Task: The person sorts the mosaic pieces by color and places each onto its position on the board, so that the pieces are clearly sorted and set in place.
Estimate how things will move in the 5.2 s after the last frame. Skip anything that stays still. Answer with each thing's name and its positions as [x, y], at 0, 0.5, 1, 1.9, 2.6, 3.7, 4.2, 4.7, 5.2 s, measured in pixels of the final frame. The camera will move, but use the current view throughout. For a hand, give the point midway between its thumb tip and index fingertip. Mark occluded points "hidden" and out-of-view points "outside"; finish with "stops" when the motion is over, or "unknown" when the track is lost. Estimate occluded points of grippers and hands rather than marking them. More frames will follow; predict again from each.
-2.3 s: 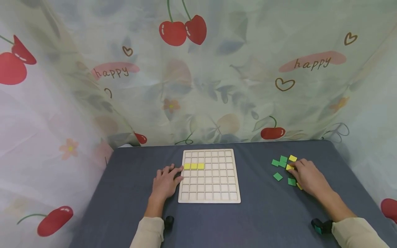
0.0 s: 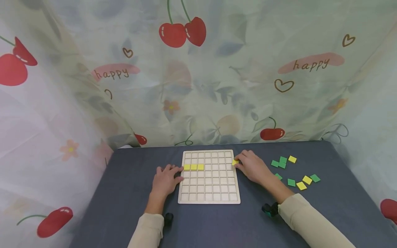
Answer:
yellow square mosaic tile: [235, 163] [225, 164] [218, 163] [207, 166] stops
right hand: [234, 162] [223, 164] [216, 162] [206, 164] [206, 165] unknown

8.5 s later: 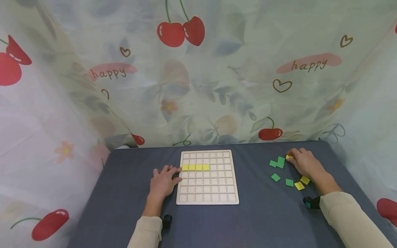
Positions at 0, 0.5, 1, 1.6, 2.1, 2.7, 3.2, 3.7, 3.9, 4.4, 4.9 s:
yellow square mosaic tile: [289, 157] [279, 154] [266, 155] [253, 156] [243, 158] [230, 161] [220, 163] [215, 164] stops
right hand: [284, 156] [274, 153] [262, 154] [249, 155] [240, 157] [227, 160] [218, 162] [212, 164] stops

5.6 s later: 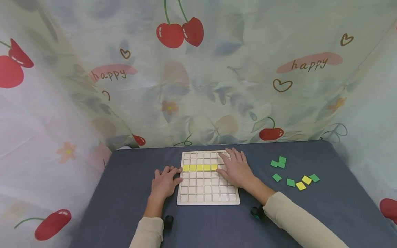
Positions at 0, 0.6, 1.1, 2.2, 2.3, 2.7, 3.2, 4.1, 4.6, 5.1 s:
yellow square mosaic tile: [301, 186] [301, 186] [301, 186] [301, 186] [301, 186] [301, 186] [301, 186] [298, 182] [293, 174] [280, 168]
right hand: [218, 160] [227, 162] [240, 164] [268, 168] [271, 168] [283, 172] [291, 178] [292, 181] [288, 174] [275, 168]

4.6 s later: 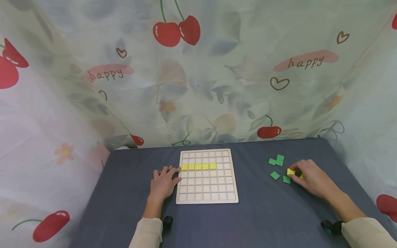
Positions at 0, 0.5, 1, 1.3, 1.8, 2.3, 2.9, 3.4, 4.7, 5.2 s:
yellow square mosaic tile: [291, 172] [277, 166] [266, 163] [258, 162] [245, 163] [245, 166] [242, 164] [234, 163] [219, 165] [220, 165]
right hand: [286, 172] [273, 166] [262, 163] [255, 162] [244, 162] [243, 163] [241, 164] [233, 163] [218, 164] [218, 164]

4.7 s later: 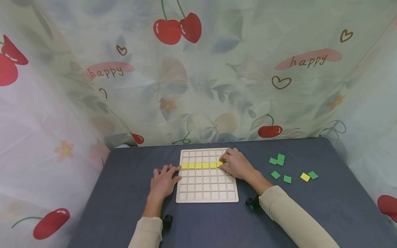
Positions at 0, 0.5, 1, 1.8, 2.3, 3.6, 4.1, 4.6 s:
right hand: [219, 163] [219, 163] [219, 158] [228, 161] [241, 159] [277, 161] [289, 165] [298, 174]

